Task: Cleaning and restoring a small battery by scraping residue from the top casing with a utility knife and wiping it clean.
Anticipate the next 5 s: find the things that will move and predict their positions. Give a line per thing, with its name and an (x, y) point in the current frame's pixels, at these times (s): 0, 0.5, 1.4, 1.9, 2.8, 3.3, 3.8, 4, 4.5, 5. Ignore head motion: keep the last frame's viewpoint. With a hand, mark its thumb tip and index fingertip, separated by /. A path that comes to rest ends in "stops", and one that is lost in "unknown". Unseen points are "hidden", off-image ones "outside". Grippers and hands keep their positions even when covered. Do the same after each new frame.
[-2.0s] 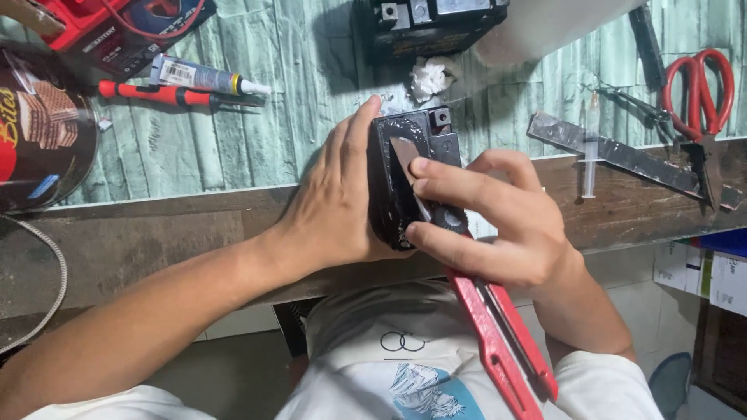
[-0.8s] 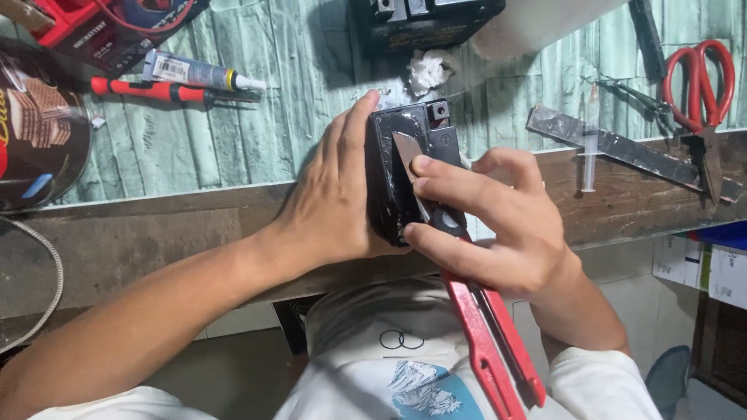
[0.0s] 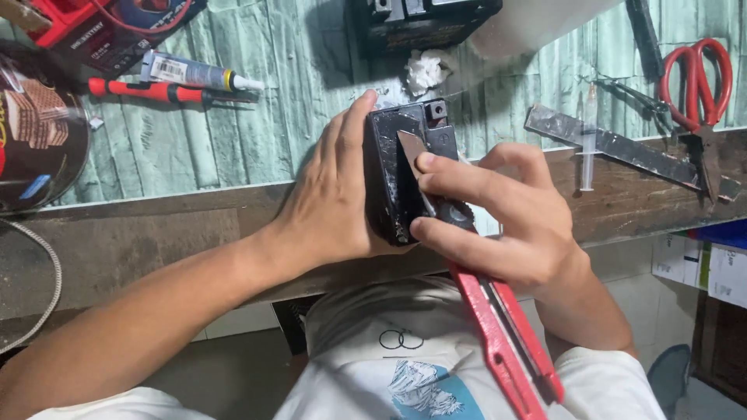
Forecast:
red utility knife: (479, 287) (478, 286) (484, 255) (479, 295) (570, 240) (545, 238) (546, 232) (546, 232) (541, 228) (538, 222)
left hand: (427, 232)/(369, 100) (429, 232)/(370, 100) (387, 186)/(370, 98) (413, 214)/(369, 98) (427, 272)/(382, 86) (420, 248)/(426, 92) (398, 248)/(417, 118) (391, 250)/(410, 124) (396, 248)/(409, 116) (384, 234)/(400, 113)
right hand: (438, 229)/(419, 223) (434, 225)/(421, 226) (427, 216)/(425, 199) (424, 226)/(421, 241) (545, 222)/(561, 232) (526, 237)/(538, 242) (525, 237)/(538, 237) (527, 237)/(539, 234) (526, 234)/(532, 233) (523, 221)/(533, 226)

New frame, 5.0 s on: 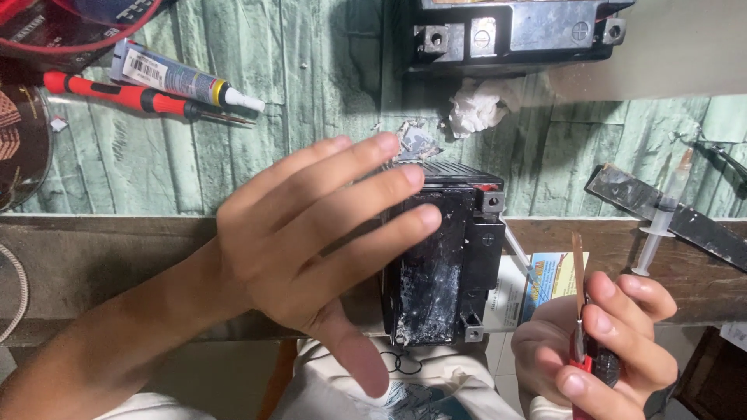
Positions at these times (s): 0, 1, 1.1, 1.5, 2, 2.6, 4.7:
small black battery: (441, 254) (441, 254) (441, 254) (441, 254) (433, 258) (435, 255) (444, 229)
red utility knife: (582, 364) (584, 369) (585, 370) outside outside outside hidden
left hand: (375, 410)/(428, 212) (386, 409)/(462, 215) (378, 414)/(458, 229) (396, 398)/(436, 226) (440, 352)/(384, 172) (445, 340)/(390, 166) (422, 305)/(415, 146)
right hand: (561, 353)/(575, 369) (555, 333)/(572, 353) (554, 332)/(574, 351) (509, 403)/outside outside outside unknown

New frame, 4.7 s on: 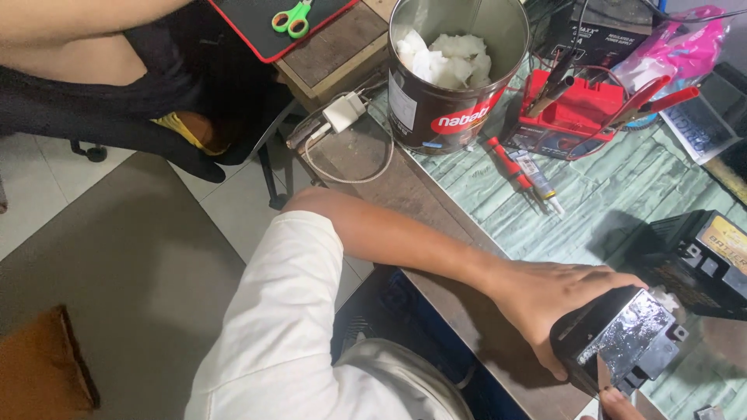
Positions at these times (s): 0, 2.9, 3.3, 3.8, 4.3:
red utility knife: hidden (610, 381) (621, 380) stops

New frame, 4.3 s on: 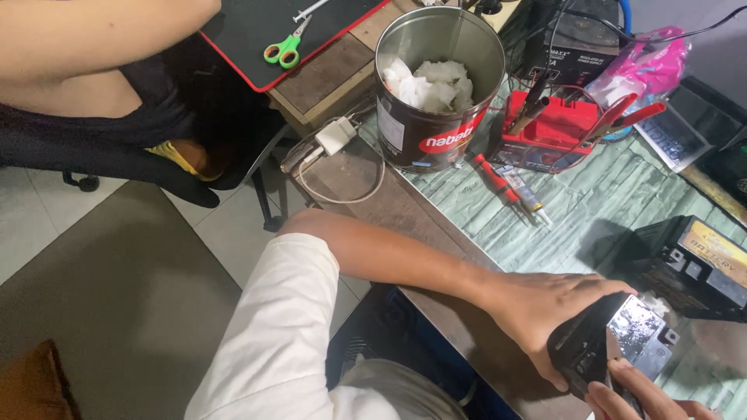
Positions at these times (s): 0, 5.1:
small black battery: (612, 345) (586, 331)
left hand: (560, 391)/(630, 290) (562, 328)/(629, 291)
right hand: (604, 401)/(591, 377) (608, 413)/(624, 386)

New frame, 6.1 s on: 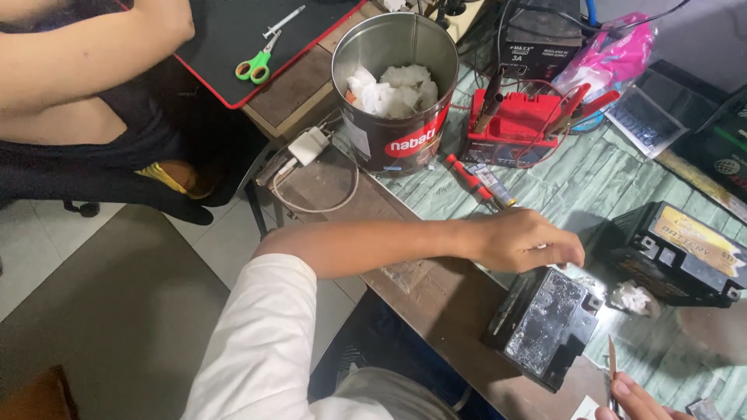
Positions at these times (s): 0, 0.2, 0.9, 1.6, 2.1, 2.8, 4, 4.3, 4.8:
red utility knife: (614, 387) (614, 384) (613, 379) (620, 376) (618, 382) (618, 386) outside outside outside
left hand: (569, 255)/(581, 260) (530, 253)/(560, 270) (508, 248)/(505, 255) (563, 253)/(564, 246) (567, 250)/(581, 241) (576, 246)/(556, 236) (576, 241)/(585, 232) (566, 231)/(575, 237) (576, 256)/(613, 302)
right hand: (607, 412)/(615, 380) (583, 419)/(596, 383) (584, 402)/(603, 380) (598, 398)/(615, 378) (601, 396)/(620, 386) (597, 397)/(612, 391) outside/(597, 410) outside outside

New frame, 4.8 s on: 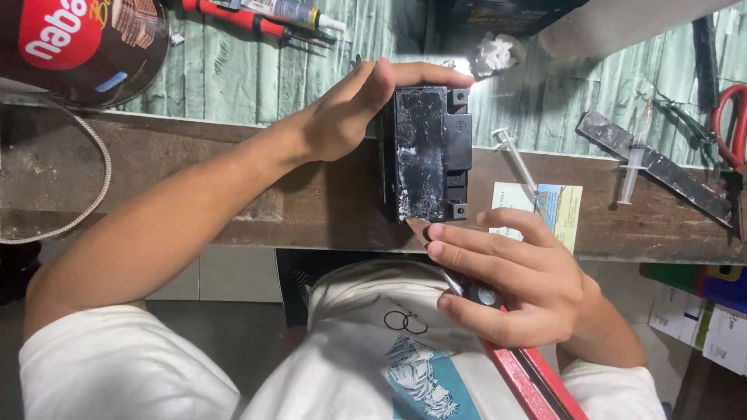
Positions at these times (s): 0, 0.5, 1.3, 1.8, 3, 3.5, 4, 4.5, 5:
red utility knife: (504, 342) (491, 329) (488, 323) (488, 304) (506, 283) (498, 320) (506, 321) (512, 328) (497, 327)
left hand: (379, 70)/(468, 88) (375, 82)/(470, 88) (352, 54)/(456, 39) (350, 49)/(439, 7) (349, 48)/(438, 0) (351, 46)/outside (357, 50)/outside (360, 55)/(449, 1) (379, 188)/(467, 48)
right hand: (438, 296)/(448, 299) (431, 277)/(440, 280) (422, 270)/(432, 270) (426, 259)/(434, 258) (425, 232)/(440, 229) (428, 260)/(436, 251) (442, 259)/(451, 257) (446, 271)/(455, 268) (439, 265)/(449, 257)

